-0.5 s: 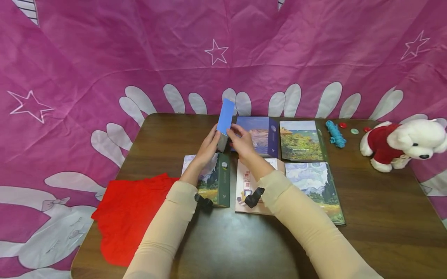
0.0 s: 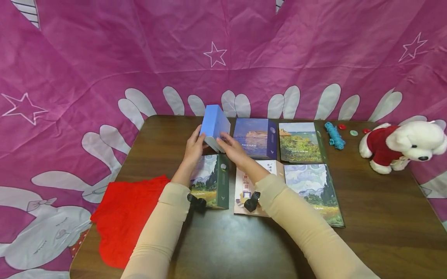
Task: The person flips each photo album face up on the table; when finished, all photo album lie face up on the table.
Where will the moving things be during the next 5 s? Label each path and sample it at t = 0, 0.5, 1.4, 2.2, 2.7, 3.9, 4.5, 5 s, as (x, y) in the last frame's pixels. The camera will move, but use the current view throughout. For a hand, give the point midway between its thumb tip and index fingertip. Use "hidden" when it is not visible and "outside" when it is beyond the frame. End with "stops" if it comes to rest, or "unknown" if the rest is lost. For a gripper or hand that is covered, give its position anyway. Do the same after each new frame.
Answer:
small light blue Polaroid photo album: (215, 127) (211, 136) stops
purple photo album with seascape cover: (255, 138) (255, 138) (255, 138) (259, 134) (264, 132) (259, 126) (253, 128) (257, 133)
left hand: (200, 128) (192, 134) (238, 138) (248, 142) (252, 140) (253, 124) (245, 125) (239, 131)
right hand: (217, 135) (238, 133) (270, 135) (276, 136) (281, 131) (266, 128) (263, 137) (267, 138)

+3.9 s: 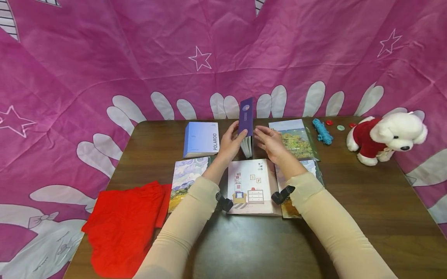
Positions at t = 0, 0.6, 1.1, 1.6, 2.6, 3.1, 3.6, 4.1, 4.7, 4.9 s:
purple photo album with seascape cover: (247, 126) (242, 129) (245, 133) (246, 138) stops
olive green photo album with meadow cover: (293, 139) (293, 139) (293, 139) (293, 139) (293, 139) (293, 139) (292, 141) (293, 140) (296, 136) (300, 133)
left hand: (241, 124) (233, 126) (228, 132) (230, 136) (248, 132) (272, 139) (286, 140) (285, 142) (289, 142) (294, 139)
right hand: (254, 128) (253, 137) (256, 137) (256, 140) (297, 126) (313, 128) (311, 136) (317, 136) (315, 133) (317, 128)

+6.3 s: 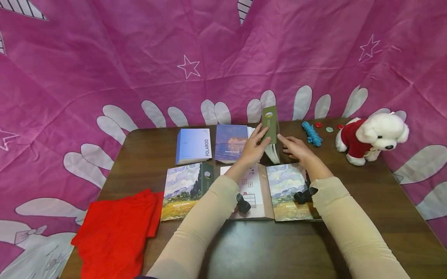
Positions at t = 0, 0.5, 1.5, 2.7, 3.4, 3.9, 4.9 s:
olive green photo album with meadow cover: (271, 133) (278, 135) (284, 143) (278, 144) stops
left hand: (268, 131) (270, 134) (271, 145) (249, 155) (219, 172) (191, 180) (192, 188)
right hand: (280, 136) (288, 138) (294, 138) (288, 145) (244, 167) (212, 183) (211, 180)

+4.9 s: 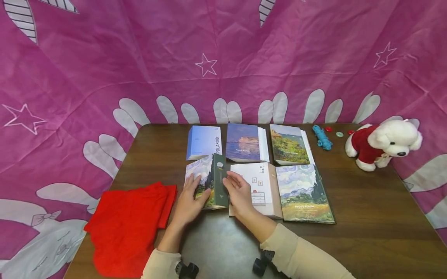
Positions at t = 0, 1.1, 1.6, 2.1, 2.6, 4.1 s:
dark green photo album with wheat field cover: (206, 182) (219, 174) (210, 172) (205, 174) (201, 178) (199, 182)
left hand: (203, 183) (209, 175) (200, 174) (196, 171) (180, 173) (206, 170)
right hand: (223, 176) (227, 162) (217, 166) (213, 173) (213, 174) (264, 161)

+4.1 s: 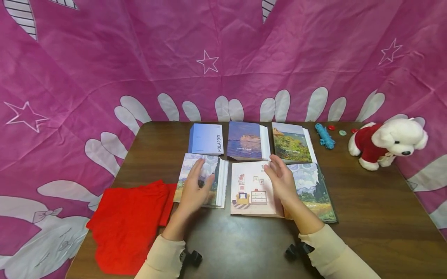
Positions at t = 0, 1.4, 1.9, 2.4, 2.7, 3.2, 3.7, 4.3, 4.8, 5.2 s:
pale pink photo album with furniture drawing: (256, 188) (254, 185) (264, 181) (266, 178) (260, 177) (248, 177) (251, 181) stops
left hand: (208, 168) (244, 186) (253, 181) (252, 176) (249, 169) (245, 171) (237, 172) (235, 174) (248, 167) (267, 170)
right hand: (265, 160) (269, 172) (278, 164) (275, 161) (265, 161) (262, 171) (262, 175) (264, 173) (281, 166) (305, 166)

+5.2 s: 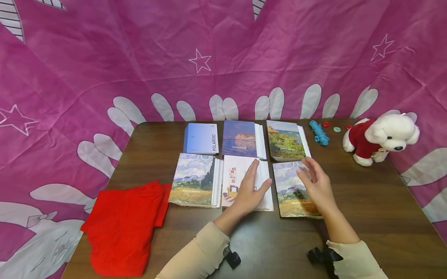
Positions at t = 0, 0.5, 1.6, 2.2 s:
dark green photo album with wheat field cover: (301, 189) (302, 189) (315, 185) (302, 182)
left hand: (262, 169) (286, 184) (302, 189) (292, 174)
right hand: (300, 163) (318, 175) (329, 167) (307, 171)

